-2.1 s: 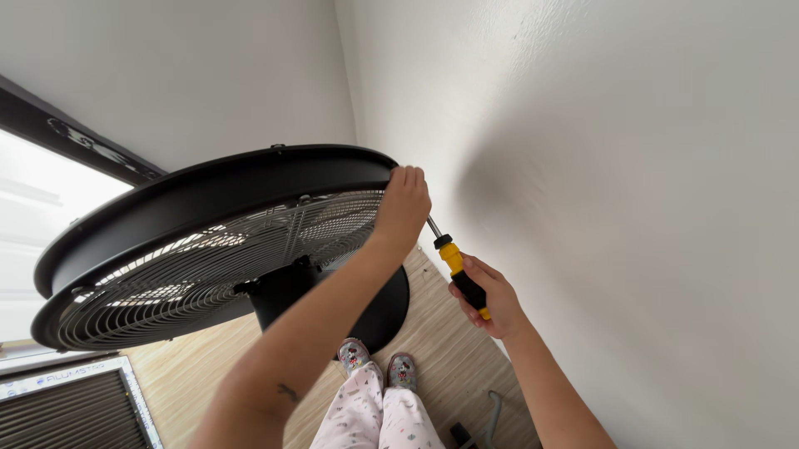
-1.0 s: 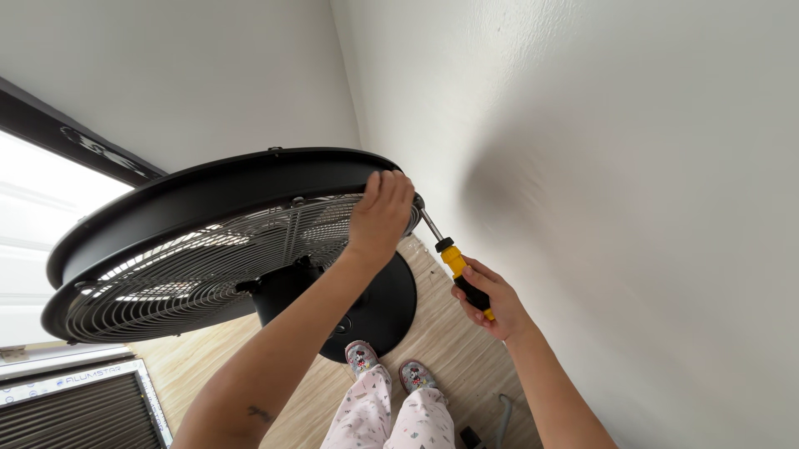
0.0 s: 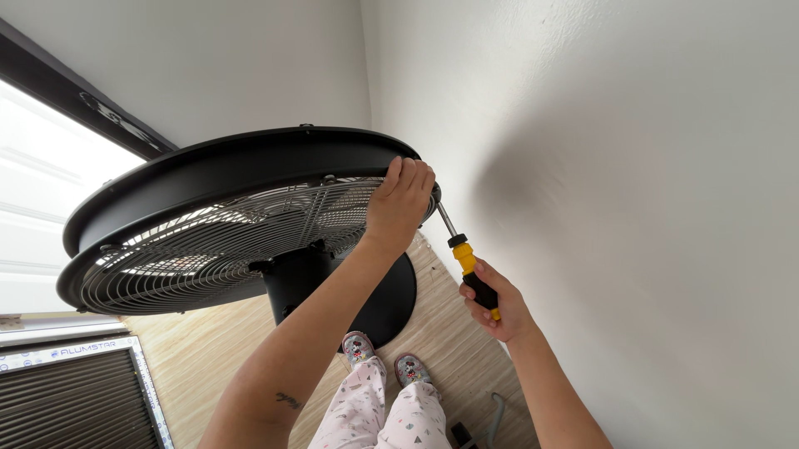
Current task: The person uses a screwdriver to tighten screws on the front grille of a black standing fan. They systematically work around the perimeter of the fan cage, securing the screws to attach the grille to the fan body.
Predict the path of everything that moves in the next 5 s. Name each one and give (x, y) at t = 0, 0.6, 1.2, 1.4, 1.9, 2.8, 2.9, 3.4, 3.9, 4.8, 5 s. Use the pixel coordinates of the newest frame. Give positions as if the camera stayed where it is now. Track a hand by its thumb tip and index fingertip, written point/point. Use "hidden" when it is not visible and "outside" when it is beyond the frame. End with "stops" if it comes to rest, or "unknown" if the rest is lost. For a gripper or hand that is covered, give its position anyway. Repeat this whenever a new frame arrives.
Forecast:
left hand: (411, 185)/(419, 167) (409, 189)/(417, 168) (410, 189)/(418, 168) (411, 188)/(418, 169) (413, 184)/(416, 178) (419, 187)/(419, 179) (419, 188)/(417, 180) (423, 185)/(419, 175) (418, 193)/(419, 179) (419, 200)/(425, 183) (417, 202)/(424, 185)
right hand: (480, 262)/(463, 263) (481, 259)/(466, 265) (468, 265)/(462, 251) (466, 267)/(462, 251) (466, 264)/(454, 253) (466, 253)/(455, 234) (465, 252)/(455, 234) (457, 260)/(458, 239) (452, 266)/(457, 241) (467, 288)/(468, 247) (464, 284)/(465, 246)

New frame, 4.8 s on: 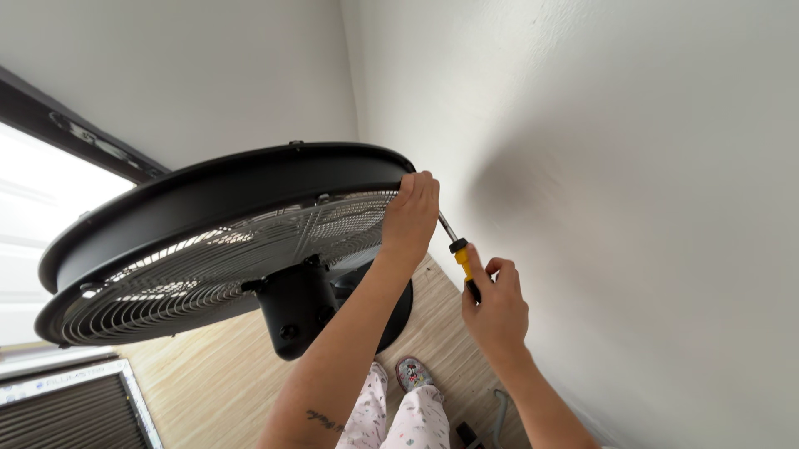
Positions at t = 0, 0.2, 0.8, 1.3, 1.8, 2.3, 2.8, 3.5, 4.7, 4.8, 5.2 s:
yellow and black screwdriver: (463, 257) (463, 259) (474, 257) (480, 256) (473, 272) (469, 284) (469, 276) (450, 298) (445, 294) stops
left hand: (416, 204)/(420, 186) (414, 206)/(419, 189) (413, 208)/(419, 187) (407, 211)/(413, 192) (434, 242)/(443, 220) (443, 288)/(443, 276) (450, 289)/(447, 279) (427, 276)/(427, 269) (407, 252)/(428, 237) stops
right hand: (472, 289)/(470, 247) (469, 285)/(467, 247) (471, 290)/(483, 244) (478, 284)/(485, 251) (487, 287)/(484, 261) (479, 297)/(475, 275) (477, 287)/(473, 269) (458, 313)/(455, 287) (454, 308)/(448, 281) stops

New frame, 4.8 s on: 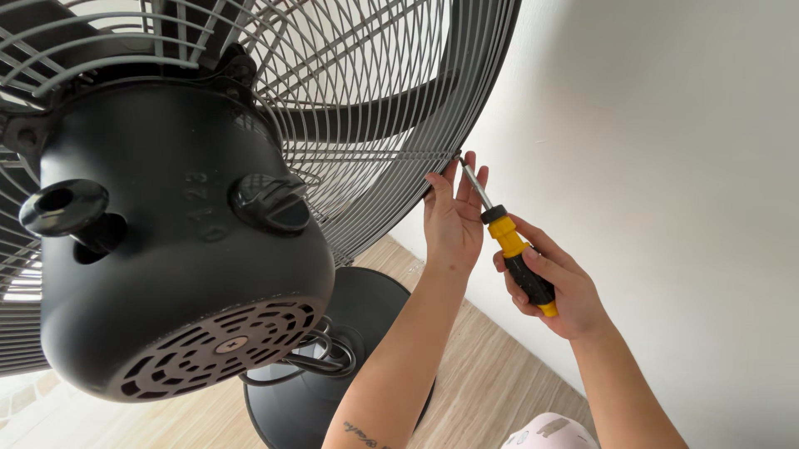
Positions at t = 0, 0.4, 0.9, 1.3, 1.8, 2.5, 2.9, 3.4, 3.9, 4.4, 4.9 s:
yellow and black screwdriver: (504, 232) (502, 231) (501, 230) (506, 222) (506, 218) (503, 213) (501, 212) (507, 211) (510, 209) (514, 202) (516, 207)
left hand: (427, 173)/(455, 160) (432, 171)/(455, 157) (429, 171)/(456, 156) (425, 171)/(444, 159) (413, 173)/(432, 166) (408, 169)/(430, 167) (408, 168)/(436, 164) (415, 168)/(440, 165) (423, 162)/(452, 148) (459, 159)/(462, 148) (449, 167)/(458, 154)
right hand: (531, 246)/(504, 216) (529, 245)/(502, 216) (527, 244)/(501, 216) (539, 227)/(505, 212) (534, 216)/(503, 199) (521, 215)/(504, 195) (508, 230)/(506, 201) (535, 240)/(495, 211) (533, 251)/(495, 209) (521, 250)/(496, 199) (523, 249)/(499, 205)

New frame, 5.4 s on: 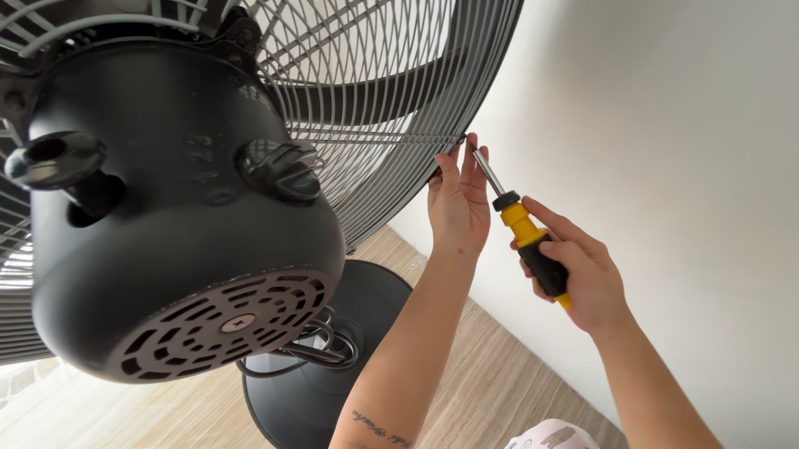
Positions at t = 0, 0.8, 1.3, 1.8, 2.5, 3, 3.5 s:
yellow and black screwdriver: (517, 218) (520, 212) (525, 204) (527, 199) (544, 223) (563, 206) (605, 177)
left hand: (435, 153)/(457, 142) (437, 154)/(455, 150) (447, 148)/(452, 141) (453, 142)/(464, 136) (487, 149)/(473, 137) (499, 136)/(495, 126) (547, 113)/(549, 106)
right hand: (551, 247)/(528, 206) (565, 224)/(522, 197) (544, 220)/(529, 190) (555, 253)/(513, 198) (524, 252)/(556, 210) (543, 231)/(575, 191) (589, 206)/(620, 163)

